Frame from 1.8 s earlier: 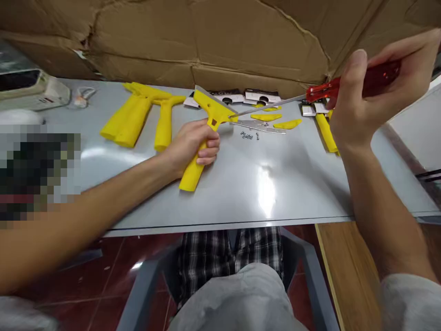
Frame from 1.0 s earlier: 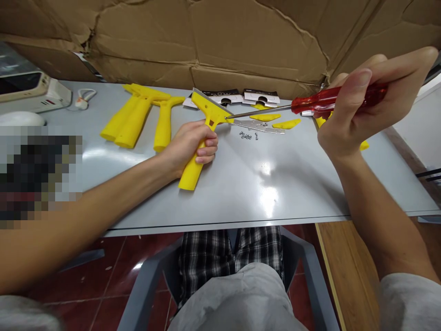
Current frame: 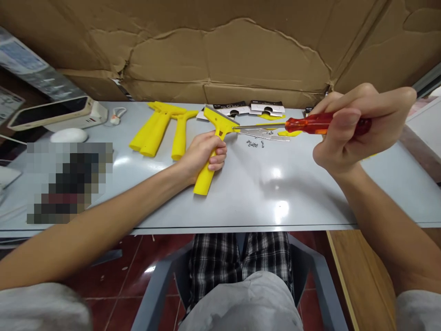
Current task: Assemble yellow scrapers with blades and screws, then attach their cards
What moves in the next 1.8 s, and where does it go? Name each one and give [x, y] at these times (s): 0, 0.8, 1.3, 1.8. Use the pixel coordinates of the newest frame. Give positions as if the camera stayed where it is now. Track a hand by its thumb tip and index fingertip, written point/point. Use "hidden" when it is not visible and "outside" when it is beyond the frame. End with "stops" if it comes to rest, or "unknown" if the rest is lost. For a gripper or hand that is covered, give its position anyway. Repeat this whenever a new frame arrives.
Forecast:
red-handled screwdriver: [303, 125] [315, 107] [313, 106] [309, 105]
right hand: [349, 111]/[340, 133] [329, 83]/[335, 81] [326, 86]/[340, 70] [320, 105]/[340, 59]

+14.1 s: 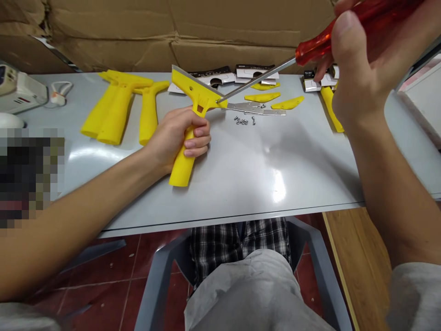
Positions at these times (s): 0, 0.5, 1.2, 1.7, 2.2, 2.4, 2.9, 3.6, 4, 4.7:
red-handled screwdriver: [317, 49] [317, 49] [325, 49] [315, 50] [312, 53] [312, 55] [310, 49] [303, 56] [306, 51] [312, 43]
right hand: [350, 3]/outside [347, 15]/outside outside/[376, 9] [319, 40]/[354, 10] [317, 37]/[349, 12] [328, 26]/[352, 22] [309, 44]/[340, 9] [316, 49]/[338, 34] [310, 51]/[334, 21] [332, 9]/[351, 12]

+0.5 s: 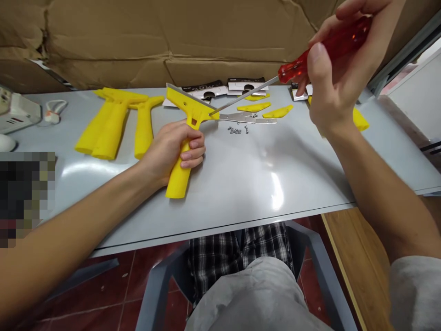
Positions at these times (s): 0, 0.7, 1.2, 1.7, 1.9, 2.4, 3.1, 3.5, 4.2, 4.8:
red-handled screwdriver: [295, 70] [303, 70] [295, 70] [293, 72] [293, 74] [291, 68] [284, 75] [286, 72] [291, 66] [289, 70]
right hand: [318, 43]/[333, 9] [330, 31]/[342, 36] [297, 62]/[326, 35] [295, 60]/[321, 37] [303, 51]/[326, 45] [289, 65]/[314, 34] [295, 70]/[314, 54] [290, 71]/[309, 46] [304, 39]/[322, 39] [303, 40]/[316, 44]

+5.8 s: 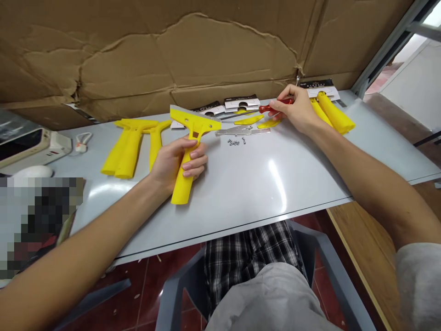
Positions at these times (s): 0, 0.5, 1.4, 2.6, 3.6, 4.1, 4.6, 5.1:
yellow scraper with blade: [189, 154] [190, 158] [193, 160] [199, 160] [206, 166] stops
red-handled screwdriver: [265, 109] [260, 121] [269, 127] stops
left hand: [200, 147]/[187, 146] [201, 138]/[190, 148] [197, 132]/[214, 135] [221, 151]/[205, 146] [222, 159]/[201, 119] [224, 158]/[199, 118] stops
right hand: [265, 102]/[279, 101] [261, 127]/[265, 120] [240, 142]/[237, 149] [241, 143]/[241, 148] [243, 140]/[242, 147] [226, 140]/[227, 143] [227, 142]/[228, 144] [229, 142]/[229, 146]

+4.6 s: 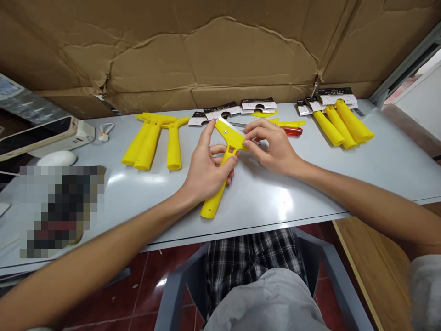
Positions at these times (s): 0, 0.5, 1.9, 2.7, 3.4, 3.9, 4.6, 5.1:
yellow scraper with blade: [224, 166] [224, 167] [222, 163] [223, 164] [212, 157] [208, 144] [219, 156] [219, 160]
red-handled screwdriver: [285, 131] [285, 131] [285, 131] [285, 131] [285, 131] [273, 130] stops
left hand: [243, 158]/[219, 118] [243, 157]/[218, 118] [238, 151]/[214, 116] [238, 153]/[213, 116] [228, 156]/[218, 113] [222, 145]/[227, 133] [231, 143]/[229, 131] [237, 144]/[232, 139]
right hand: [245, 142]/[244, 145] [247, 143]/[245, 147] [249, 142]/[243, 137] [252, 147]/[241, 146] [274, 119]/[274, 117] [274, 123]/[277, 123] [271, 125]/[275, 124] [274, 126]/[274, 126]

